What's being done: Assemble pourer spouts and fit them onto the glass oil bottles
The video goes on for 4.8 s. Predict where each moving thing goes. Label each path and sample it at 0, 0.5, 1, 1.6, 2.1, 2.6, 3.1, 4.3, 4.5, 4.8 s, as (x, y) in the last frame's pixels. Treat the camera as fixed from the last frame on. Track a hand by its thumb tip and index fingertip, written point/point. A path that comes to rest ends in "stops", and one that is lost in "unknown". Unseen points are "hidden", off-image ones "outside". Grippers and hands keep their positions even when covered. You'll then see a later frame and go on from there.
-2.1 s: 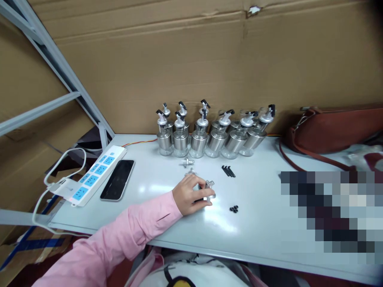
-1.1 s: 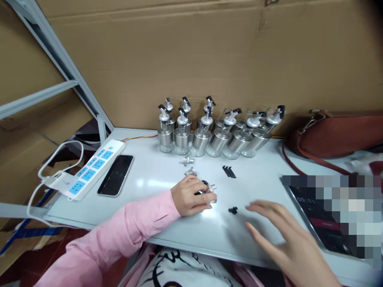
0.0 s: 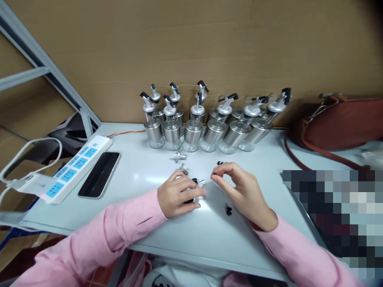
silver pourer spout body: (200, 188) (201, 188) (201, 187) (202, 189) (205, 193) (204, 194) (207, 184) (212, 176) (206, 179) (205, 182)
small black spout cap: (214, 173) (212, 177) (211, 178) (211, 181) (213, 183) (213, 185) (211, 174) hidden hidden hidden
black ribbed stopper: (194, 181) (194, 181) (194, 181) (194, 181) (194, 181) (194, 181) (196, 186) (197, 183) (196, 187) (197, 190)
left hand: (202, 204)/(206, 193) (203, 204)/(201, 191) (202, 202)/(202, 192) (202, 205)/(201, 190) (202, 207)/(206, 192) (204, 208)/(204, 196) (201, 201)/(202, 179) (192, 185)/(196, 182) (197, 190)/(195, 186) (200, 195)/(193, 191)
right hand: (214, 175)/(212, 173) (213, 178)/(213, 174) (214, 182)/(212, 177) (214, 185)/(212, 180) (213, 185)/(211, 176) (213, 180)/(213, 175) (212, 176)/(207, 174) (219, 171)/(214, 168) (215, 176)/(211, 172) (213, 177)/(212, 172)

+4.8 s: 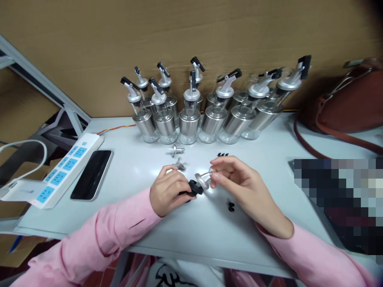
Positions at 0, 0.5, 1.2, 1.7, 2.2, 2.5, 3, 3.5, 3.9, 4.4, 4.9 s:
silver pourer spout body: (203, 180) (202, 182) (196, 180) (196, 184) (196, 185) (196, 186) (195, 185) (192, 182) (191, 184) (192, 189) (193, 192)
small black spout cap: hidden hidden (203, 170) (202, 173) (202, 175) (203, 176) hidden hidden hidden hidden (188, 183)
black ribbed stopper: (195, 187) (197, 190) (193, 193) (191, 196) (192, 196) (191, 197) (190, 193) (194, 193) (193, 195) (193, 200) (195, 204)
left hand: (198, 195)/(190, 191) (198, 196)/(190, 192) (200, 205)/(197, 182) (200, 204)/(198, 185) (199, 204)/(197, 188) (200, 203)/(196, 190) (195, 198)/(199, 179) (195, 200)/(192, 184) (190, 201)/(184, 195) (188, 205)/(183, 200) (190, 207)/(184, 202)
right hand: (212, 175)/(211, 168) (211, 176)/(205, 173) (204, 196)/(194, 185) (203, 195)/(197, 194) (204, 195)/(196, 193) (204, 195)/(198, 194) (201, 201)/(195, 186) (201, 200)/(194, 184) (202, 202)/(193, 188) (203, 205)/(189, 190) (204, 208)/(190, 195)

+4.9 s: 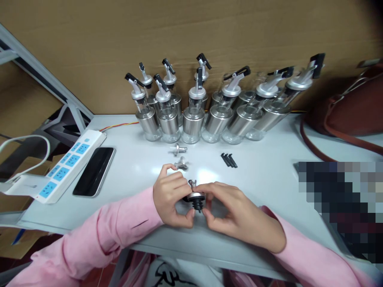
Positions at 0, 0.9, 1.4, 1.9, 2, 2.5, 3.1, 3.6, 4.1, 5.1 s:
silver pourer spout body: (196, 191) (200, 186) (202, 186) (199, 184) (197, 182) (195, 180) (200, 180) (202, 184) (202, 184) (200, 188)
small black spout cap: (191, 183) (194, 174) (199, 172) (193, 173) (191, 171) (191, 171) (201, 172) (203, 175) (203, 175) (201, 180)
black ribbed stopper: (198, 203) (202, 197) (201, 197) (198, 197) (195, 196) (189, 195) (190, 195) (189, 196) stops
black spout lever: (225, 159) (225, 159) (225, 159) (225, 159) (225, 159) (217, 169) (213, 176) (209, 175) (210, 178) (207, 185)
left hand: (192, 207)/(186, 201) (197, 197)/(194, 191) (199, 199)/(204, 186) (200, 197)/(203, 188) (197, 195)/(202, 187) (191, 196)/(198, 189) (187, 193)/(199, 190) (188, 193)/(200, 192) (189, 193)/(200, 191) (192, 196)/(199, 196)
right hand: (206, 208)/(192, 195) (209, 199)/(203, 193) (206, 202)/(205, 193) (208, 194)/(208, 182) (215, 180)/(215, 173) (226, 176)/(222, 175) (223, 178)/(220, 179) (212, 181)/(219, 187) (207, 187)/(217, 191) (203, 195)/(213, 198)

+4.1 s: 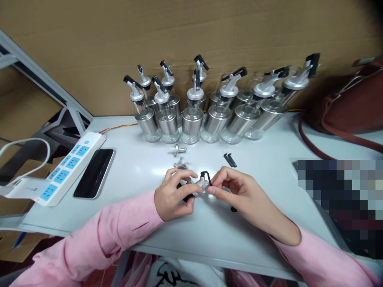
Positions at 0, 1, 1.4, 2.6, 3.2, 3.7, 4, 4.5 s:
silver pourer spout body: (202, 184) (200, 188) (201, 187) (198, 196) (198, 197) (195, 199) stops
small black spout cap: (202, 175) (201, 180) (202, 178) (199, 185) (201, 188) (203, 191) (204, 191) hidden
black ribbed stopper: (189, 196) (189, 199) hidden (186, 193) (183, 194) (182, 199) stops
black spout lever: (209, 178) (206, 185) (208, 182) (205, 195) (207, 197) (207, 201) (207, 201) (207, 197)
left hand: (189, 193)/(199, 191) (192, 197)/(199, 196) (189, 196)/(199, 196) (189, 205)/(194, 205) (193, 208)/(197, 207) (199, 215)/(196, 210) (198, 213)/(198, 211) (202, 217)/(199, 211)
right hand: (207, 187)/(216, 191) (203, 195)/(212, 198) (204, 192)/(212, 195) (205, 201)/(193, 193) (206, 204)/(195, 194) (205, 206)/(195, 198) (205, 205)/(195, 198) (203, 205)/(196, 201)

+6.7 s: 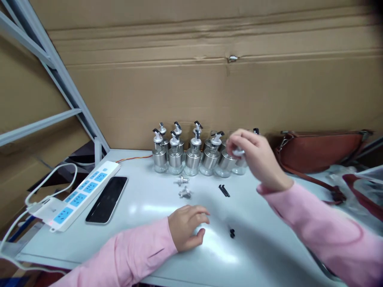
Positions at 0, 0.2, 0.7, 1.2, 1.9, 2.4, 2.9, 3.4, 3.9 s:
silver pourer spout body: (238, 151) hidden hidden hidden hidden (247, 165) (227, 168) (227, 174) (225, 179)
black spout lever: (223, 145) (226, 118) (215, 128) (288, 59) (245, 188) (257, 154) (229, 156) (234, 164) (231, 170)
glass oil bottle with steel sleeve: (209, 147) (209, 147) (209, 147) (235, 98) (217, 195) (212, 195) (211, 198) (213, 198) (214, 198)
left hand: (201, 228)/(209, 225) (199, 225)/(205, 230) (198, 224)/(203, 227) (197, 216)/(203, 213) (197, 220)/(209, 209) (196, 220)/(213, 211) stops
right hand: (227, 140)/(232, 149) (219, 127)/(220, 128) (210, 132)/(210, 130) (263, 67)/(261, 65) (231, 183)/(228, 184) (243, 151)/(226, 164) (226, 156)/(212, 171) (220, 165)/(212, 173) (216, 170)/(212, 179)

